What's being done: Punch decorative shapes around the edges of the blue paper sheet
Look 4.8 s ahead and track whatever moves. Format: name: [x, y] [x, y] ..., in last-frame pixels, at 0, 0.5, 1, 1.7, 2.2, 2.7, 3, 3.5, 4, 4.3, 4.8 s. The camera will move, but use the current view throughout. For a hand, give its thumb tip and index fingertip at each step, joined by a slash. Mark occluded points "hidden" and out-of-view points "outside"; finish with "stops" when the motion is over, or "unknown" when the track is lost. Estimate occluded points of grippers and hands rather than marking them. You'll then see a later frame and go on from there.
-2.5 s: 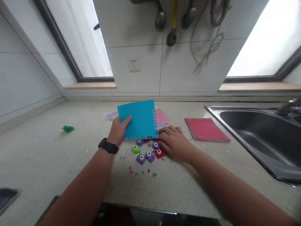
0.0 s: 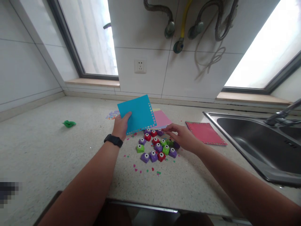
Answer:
blue paper sheet: [137, 114] [138, 113] [137, 114] [145, 120] [151, 127] [155, 127] [155, 128] [155, 129] [155, 128] [156, 133] [155, 134]
red craft punch: [154, 133] [154, 133] [154, 133] [175, 125] [189, 119] [200, 121] [199, 121] [195, 120] [185, 124] [184, 127] [180, 127]
left hand: [131, 112]/[132, 111] [131, 112]/[132, 110] [131, 112]/[132, 110] [140, 115]/[139, 113] [146, 124]/[142, 127] [146, 127]/[150, 123] [145, 128]/[152, 124] [150, 131]/[156, 124] [148, 129]/[150, 129] [153, 128]/[148, 132] [154, 127]/[148, 129]
right hand: [167, 132]/[164, 131] [164, 128]/[160, 129] [156, 134]/[152, 131] [180, 125]/[181, 123] [187, 126]/[190, 116] [194, 128]/[208, 113] [195, 130]/[208, 114] [193, 129]/[203, 110] [185, 131]/[184, 117] [186, 127]/[181, 126] [181, 125]/[178, 130]

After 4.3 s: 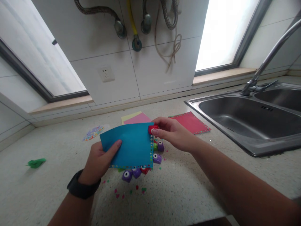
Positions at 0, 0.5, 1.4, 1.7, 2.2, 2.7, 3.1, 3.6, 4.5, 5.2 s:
red craft punch: [153, 130] [151, 131] [151, 133] [151, 133] [151, 133] [151, 134] [151, 134] [151, 134] [153, 137] [156, 128]
left hand: [121, 142]/[120, 146] [124, 140]/[123, 142] [125, 140]/[123, 143] [125, 140]/[122, 143] [125, 140]/[122, 143] [125, 140]/[123, 144] [124, 141]/[123, 143] [124, 141]/[123, 141] [125, 142]/[124, 144] [120, 137]/[120, 137]
right hand: [151, 131]/[150, 130] [149, 129]/[150, 134] [149, 132]/[152, 137] [149, 131]/[152, 137] [150, 131]/[152, 138] [149, 132]/[152, 138] [149, 133]/[153, 139] [148, 131]/[156, 136] [149, 139]/[158, 135] [153, 124]/[155, 130]

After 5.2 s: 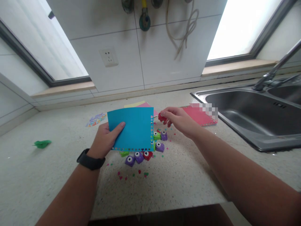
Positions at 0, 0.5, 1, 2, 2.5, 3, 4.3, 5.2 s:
blue paper sheet: [132, 129] [128, 126] [127, 126] [127, 127] [130, 133] [130, 134] [121, 122] [122, 121]
red craft punch: [162, 117] [160, 128] [154, 128] stops
green craft punch: hidden [149, 138] [149, 138] [149, 138] [149, 138] [149, 138] [148, 141] [176, 99]
left hand: [125, 124]/[124, 125] [121, 120]/[122, 120] [120, 120]/[121, 120] [119, 121]/[120, 120] [121, 125]/[124, 123] [122, 126]/[125, 124] [112, 118]/[113, 115] [113, 124]/[112, 122]
right hand: [159, 112]/[160, 119] [158, 125]/[161, 130] [157, 127]/[157, 130] [158, 125]/[158, 127] [158, 125]/[157, 127] [158, 125]/[156, 125] [150, 147]/[146, 139] [170, 110]/[177, 94]

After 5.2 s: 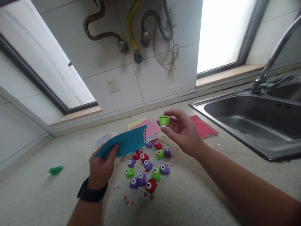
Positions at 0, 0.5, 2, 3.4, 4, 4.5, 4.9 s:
blue paper sheet: [125, 143] [124, 147] [125, 149] [126, 148] [133, 157] stops
green craft punch: [164, 121] [161, 131] [161, 131] [159, 133] [157, 142] [156, 139] [154, 142]
left hand: [117, 146]/[116, 144] [117, 152]/[120, 146] [120, 154]/[123, 147] [121, 153]/[124, 147] [124, 152]/[123, 155] [127, 148]/[128, 144] [128, 147]/[130, 143]
right hand: [162, 130]/[166, 116] [162, 141]/[157, 127] [162, 139]/[156, 126] [161, 142]/[154, 128] [156, 148]/[155, 139] [155, 139]/[154, 141] [153, 140]/[154, 142]

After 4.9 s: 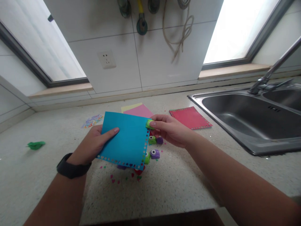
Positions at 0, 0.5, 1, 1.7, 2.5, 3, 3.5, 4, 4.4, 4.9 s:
left hand: [119, 128]/[122, 124] [119, 129]/[121, 131] [118, 128]/[121, 129] [120, 128]/[121, 130] stops

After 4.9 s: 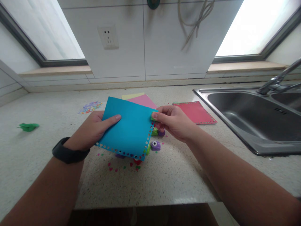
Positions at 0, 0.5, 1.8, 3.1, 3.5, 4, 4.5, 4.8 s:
blue paper sheet: [127, 127] [127, 127] [125, 123] [123, 121] stops
green craft punch: [154, 117] [154, 116] [156, 123] [151, 128] stops
left hand: [120, 117]/[121, 120] [121, 117]/[122, 121] [118, 111]/[121, 111] stops
right hand: [151, 114]/[157, 121] [152, 113]/[157, 120] [152, 118]/[157, 126] [154, 123]/[153, 124] [154, 124]/[155, 125] [162, 116]/[161, 121] [166, 120]/[171, 127] [163, 136]/[161, 130]

